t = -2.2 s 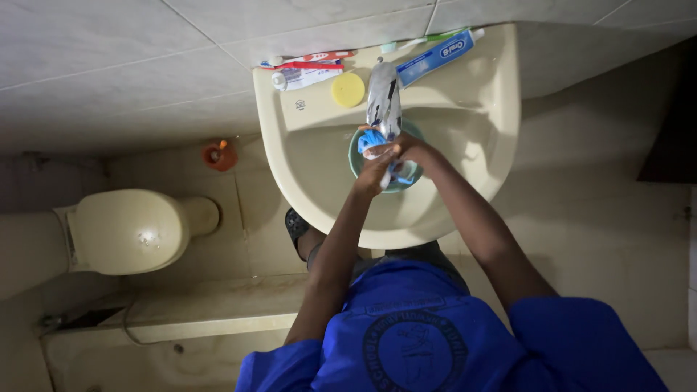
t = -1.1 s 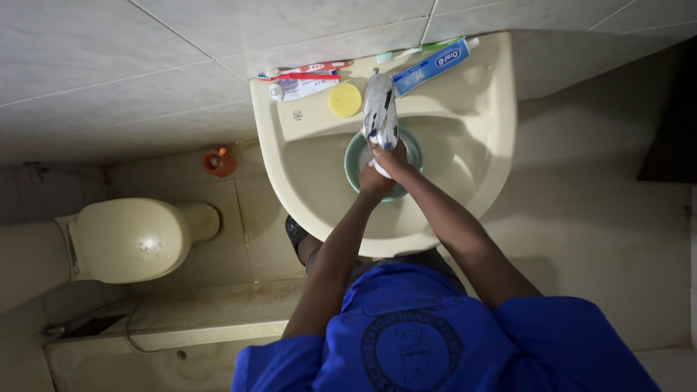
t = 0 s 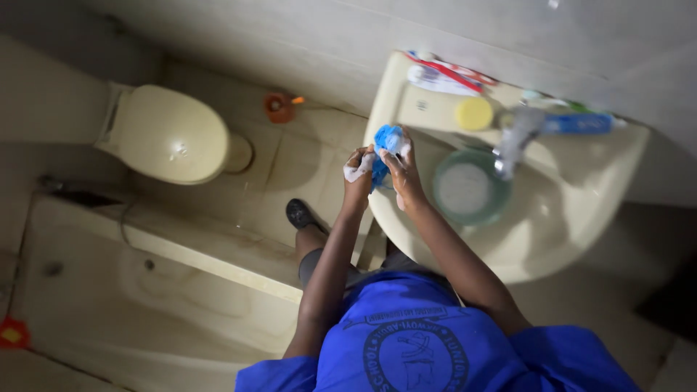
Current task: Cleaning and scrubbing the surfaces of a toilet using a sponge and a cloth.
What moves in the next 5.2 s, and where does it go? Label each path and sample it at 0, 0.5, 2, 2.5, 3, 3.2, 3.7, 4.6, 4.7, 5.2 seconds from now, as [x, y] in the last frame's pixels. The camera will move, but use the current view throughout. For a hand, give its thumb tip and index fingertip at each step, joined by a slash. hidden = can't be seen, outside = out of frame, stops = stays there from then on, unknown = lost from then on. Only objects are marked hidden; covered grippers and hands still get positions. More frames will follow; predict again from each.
blue net sponge cloth: [384, 150] [255, 130] [110, 122] [161, 136] [157, 127] [158, 139] [166, 143] [143, 149] [157, 157] [151, 161]
left hand: [371, 150]/[377, 152] [244, 135]/[252, 136] [112, 142]/[111, 143] [151, 143]/[147, 142] [143, 146]/[138, 146] [127, 146]/[123, 144] [128, 150]/[123, 146] [116, 168]/[122, 155] [113, 172]/[120, 156] [138, 182]/[122, 167]
right hand: [384, 152]/[399, 129] [248, 136]/[265, 107] [102, 119]/[91, 105] [152, 127]/[149, 119] [167, 138]/[148, 131] [169, 156]/[153, 143] [168, 153]/[167, 153] [151, 157]/[147, 159] [164, 164]/[162, 169] [160, 169]/[153, 171]

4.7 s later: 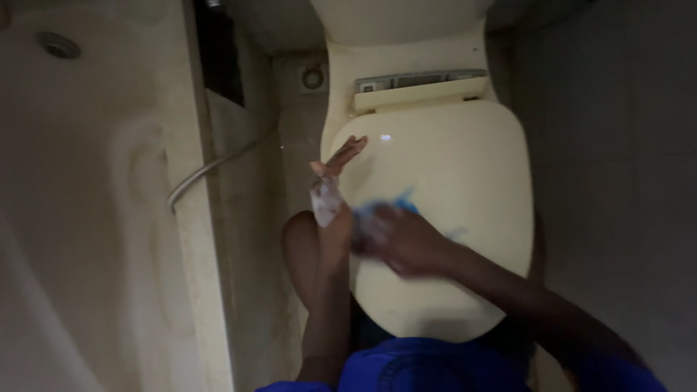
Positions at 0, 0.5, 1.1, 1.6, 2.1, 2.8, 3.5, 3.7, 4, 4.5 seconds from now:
blue net sponge cloth: [383, 215] [364, 195] [464, 154] [498, 149] [500, 128] [507, 161] [467, 208] [434, 237] [478, 176] [385, 171]
left hand: [312, 174]/[354, 151] [304, 168]/[321, 137] [410, 164]/[423, 136] [451, 168]/[450, 129] [456, 182]/[437, 136] [471, 175]/[463, 145] [425, 201]/[423, 176] [409, 221]/[407, 205] [388, 218]/[385, 194] [350, 235]/[359, 203]
right hand: [374, 241]/[361, 235] [358, 228]/[345, 212] [450, 176]/[451, 145] [458, 179]/[480, 142] [467, 158]/[487, 116] [475, 189]/[496, 146] [444, 240]/[453, 203] [392, 272]/[395, 229] [460, 204]/[467, 171] [377, 213]/[368, 185]

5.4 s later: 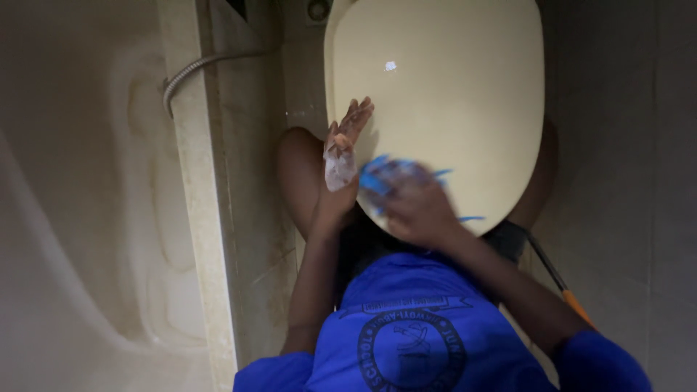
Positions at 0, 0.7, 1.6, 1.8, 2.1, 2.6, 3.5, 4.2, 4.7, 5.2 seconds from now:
blue net sponge cloth: [387, 177] [461, 189] [488, 152] [452, 102] [396, 136] [415, 126] [406, 128] [380, 114] [380, 104] [394, 62]
left hand: [344, 139]/[373, 107] [447, 208]/[449, 172] [477, 162]/[482, 132] [444, 115]/[450, 93] [373, 136]/[368, 109] [398, 120]/[389, 90] [372, 85]/[381, 64] [335, 82]/[360, 47] [331, 73]/[357, 53] [324, 82]/[347, 60]
right hand: [391, 214]/[377, 187] [412, 225]/[407, 192] [444, 196]/[440, 164] [418, 155]/[420, 121] [385, 176]/[375, 160] [427, 138]/[429, 115] [396, 141]/[401, 112] [381, 140]/[364, 120] [382, 134]/[365, 123] [394, 101]/[374, 84]

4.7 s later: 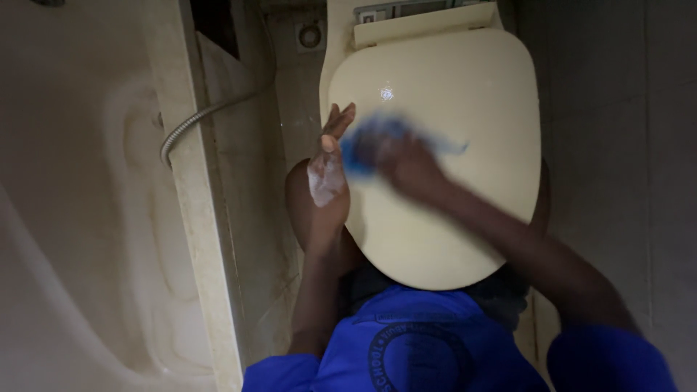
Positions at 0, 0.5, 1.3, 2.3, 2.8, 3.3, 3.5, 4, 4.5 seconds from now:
blue net sponge cloth: [376, 144] [387, 102] [442, 76] [498, 92] [491, 85] [501, 79] [477, 150] [426, 144] [406, 142]
left hand: [328, 143]/[352, 110] [321, 142]/[342, 113] [356, 109]/[366, 73] [451, 142]/[443, 101] [447, 155]/[434, 103] [458, 157]/[439, 106] [456, 152]/[440, 103] [404, 131]/[406, 92] [379, 125]/[395, 90]
right hand: [379, 173]/[362, 162] [389, 140]/[369, 124] [410, 117]/[421, 78] [465, 131]/[471, 94] [458, 133]/[463, 96] [467, 130]/[479, 87] [456, 175]/[463, 138] [415, 169]/[413, 133] [398, 161]/[394, 133]

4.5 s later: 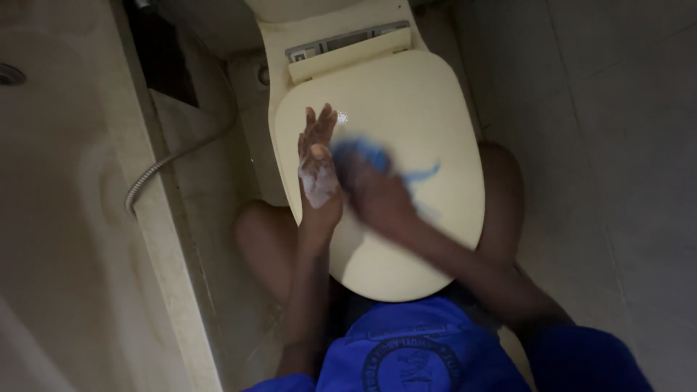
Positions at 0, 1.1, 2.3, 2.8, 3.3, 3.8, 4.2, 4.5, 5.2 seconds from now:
blue net sponge cloth: [365, 163] [370, 156] [395, 146] [378, 183] [374, 195] [371, 188] [373, 107] [361, 166] [360, 137]
left hand: [321, 154]/[337, 120] [326, 177]/[342, 141] [325, 179]/[339, 149] [317, 172]/[336, 135] [304, 171]/[325, 135] [295, 176]/[320, 143] [292, 177]/[318, 142] [288, 177]/[312, 143] [288, 169]/[314, 132]
right hand: [360, 183]/[352, 157] [368, 186]/[358, 160] [415, 142]/[415, 110] [353, 212]/[345, 182] [359, 214]/[345, 195] [359, 202]/[347, 194] [363, 126]/[337, 109] [348, 194]/[329, 187] [342, 170]/[322, 159]

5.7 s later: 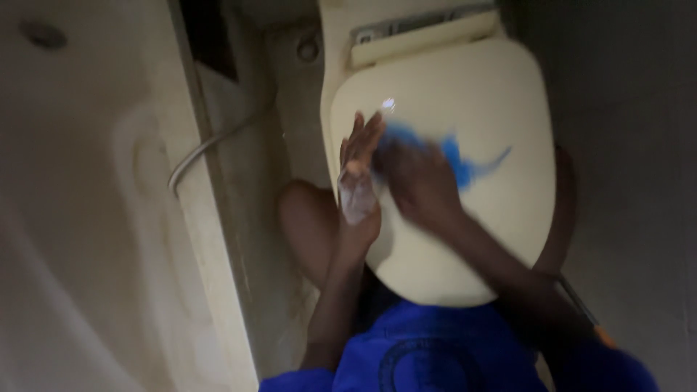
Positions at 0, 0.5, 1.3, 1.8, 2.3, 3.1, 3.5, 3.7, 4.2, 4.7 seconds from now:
blue net sponge cloth: [423, 155] [402, 101] [457, 138] [465, 179] [486, 163] [494, 116] [480, 117] [461, 158] [420, 209] [406, 185]
left hand: [362, 168]/[384, 122] [355, 174]/[372, 126] [413, 164]/[405, 122] [433, 156]/[420, 118] [431, 144]/[418, 105] [427, 144]/[422, 106] [423, 145]/[422, 108] [413, 152]/[419, 112] [346, 195]/[375, 144] [354, 221]/[382, 164]
right hand: [396, 181]/[377, 154] [379, 142]/[364, 112] [432, 164]/[427, 126] [450, 193]/[446, 157] [466, 181]/[458, 157] [449, 143]/[446, 135] [441, 142]/[437, 133] [437, 177]/[429, 161] [394, 234]/[381, 212] [373, 218]/[372, 198]

